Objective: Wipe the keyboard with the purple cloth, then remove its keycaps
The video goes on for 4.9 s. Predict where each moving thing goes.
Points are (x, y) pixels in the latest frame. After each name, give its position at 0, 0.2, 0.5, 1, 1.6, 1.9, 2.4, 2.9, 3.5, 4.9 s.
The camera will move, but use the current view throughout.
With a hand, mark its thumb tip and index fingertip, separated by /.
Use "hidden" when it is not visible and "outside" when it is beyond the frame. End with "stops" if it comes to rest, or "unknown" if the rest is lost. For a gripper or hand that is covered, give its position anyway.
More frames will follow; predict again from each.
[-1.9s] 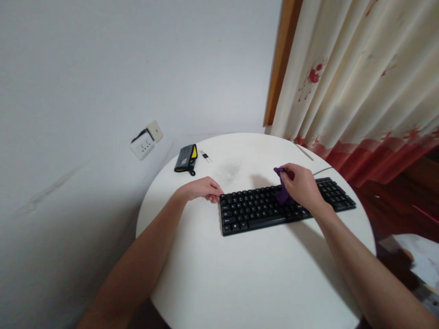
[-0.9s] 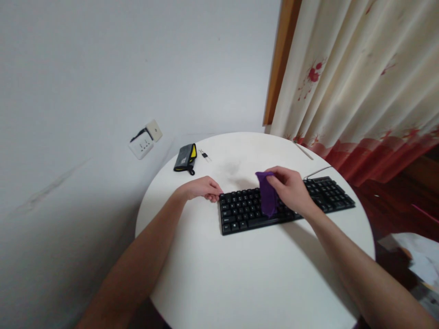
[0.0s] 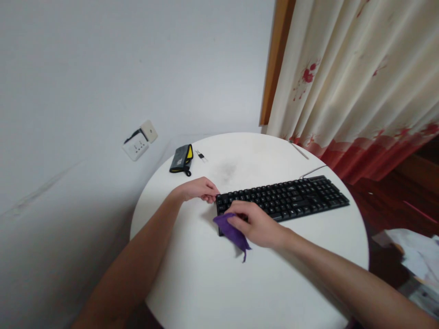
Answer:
purple cloth: (232, 231) (264, 186) (267, 181) (228, 216) (277, 164) (253, 190) (222, 219) (268, 178) (249, 191) (230, 204)
right hand: (231, 216)/(224, 221) (269, 172)/(262, 174) (270, 181)/(266, 183) (225, 223)/(213, 222) (280, 166)/(274, 162) (242, 201)/(232, 196) (220, 234)/(204, 235) (275, 167)/(268, 163) (240, 205)/(229, 198) (226, 225)/(212, 224)

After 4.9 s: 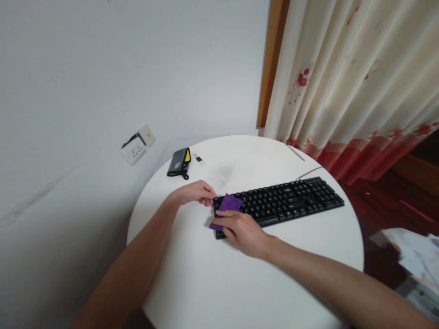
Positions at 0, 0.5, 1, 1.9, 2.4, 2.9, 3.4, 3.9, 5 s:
purple cloth: (227, 207) (232, 201) (232, 202) (231, 202) (266, 184) (226, 212) (258, 185) (213, 196) (266, 187)
left hand: (217, 198)/(215, 202) (216, 199)/(215, 203) (216, 199)/(215, 202) (216, 199)/(215, 202) (216, 199)/(215, 202) (216, 199)/(216, 202) (216, 200)/(216, 202) (212, 203)/(211, 203) (227, 198)/(229, 197)
right hand: (223, 228)/(209, 228) (238, 209)/(224, 204) (238, 210)/(224, 207) (237, 209)/(225, 210) (268, 184)/(262, 183) (231, 214)/(221, 216) (261, 185)/(254, 187) (219, 193)/(211, 197) (272, 185)/(264, 189)

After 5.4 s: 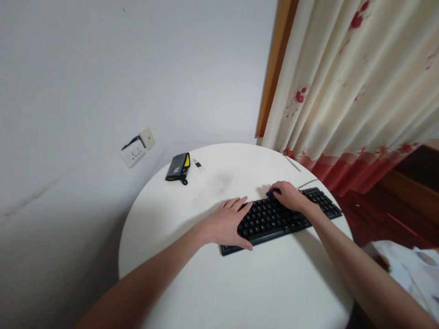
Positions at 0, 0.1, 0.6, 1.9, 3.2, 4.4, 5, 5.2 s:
purple cloth: (272, 193) (271, 193) (252, 211) (279, 233) (273, 218) (275, 195) (280, 192) (283, 187)
black keyboard: (282, 218) (281, 219) (273, 215) stops
left hand: (251, 250)/(253, 203) (250, 255)/(253, 203) (234, 247)/(238, 197) (231, 209)/(238, 203) stops
right hand: (275, 193)/(268, 194) (274, 192)/(267, 194) (259, 210)/(249, 211) (279, 234)/(270, 230) (282, 226)/(271, 224) (279, 195)/(271, 196) (285, 193)/(276, 194) (286, 188)/(278, 186)

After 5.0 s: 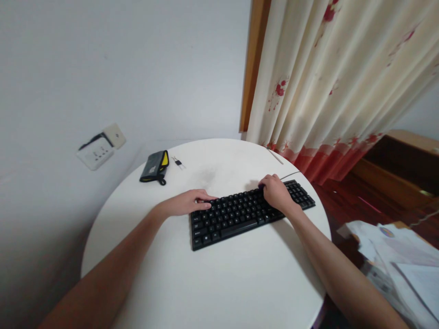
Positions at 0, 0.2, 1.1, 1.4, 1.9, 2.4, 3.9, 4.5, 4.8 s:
purple cloth: (261, 186) (264, 181) (255, 189) (263, 182) (266, 185) (268, 184) (255, 193) (260, 190) (254, 194)
right hand: (266, 186)/(258, 188) (267, 181)/(259, 180) (262, 188)/(252, 191) (267, 183)/(258, 183) (272, 183)/(263, 182) (273, 184)/(264, 184) (262, 191)/(253, 189) (263, 190)/(255, 189) (260, 194)/(251, 194)

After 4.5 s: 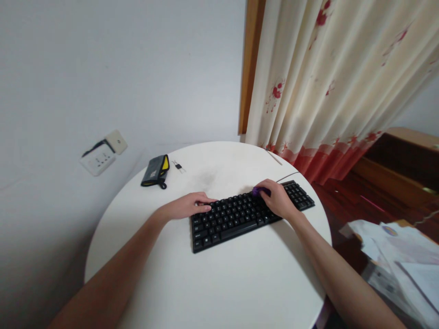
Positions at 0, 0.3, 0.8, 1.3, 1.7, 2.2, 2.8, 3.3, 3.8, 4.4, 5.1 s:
purple cloth: (259, 191) (254, 196) (254, 195) (272, 184) (256, 206) (259, 219) (302, 216) (292, 217) (292, 218) (293, 218) (266, 183)
right hand: (262, 192)/(254, 190) (259, 195)/(250, 196) (258, 195)/(250, 196) (276, 186)/(268, 184) (266, 209)/(255, 209) (270, 224)/(259, 224) (302, 216)/(299, 210) (292, 218)/(289, 214) (292, 218)/(288, 213) (293, 218)/(289, 213) (274, 182)/(265, 183)

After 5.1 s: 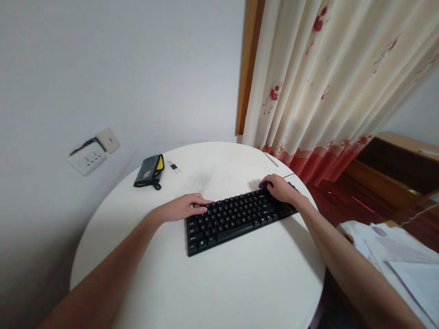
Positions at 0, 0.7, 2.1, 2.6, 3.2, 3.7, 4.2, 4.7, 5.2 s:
purple cloth: (263, 185) (268, 185) (274, 186) (282, 181) (275, 183) (276, 185) (285, 196) (267, 184) (282, 201)
right hand: (271, 184)/(262, 185) (273, 184)/(265, 184) (277, 185)/(272, 185) (280, 181)/(276, 180) (274, 184)/(273, 183) (277, 188)/(274, 187) (288, 200)/(283, 200) (270, 186)/(267, 187) (284, 205)/(280, 206)

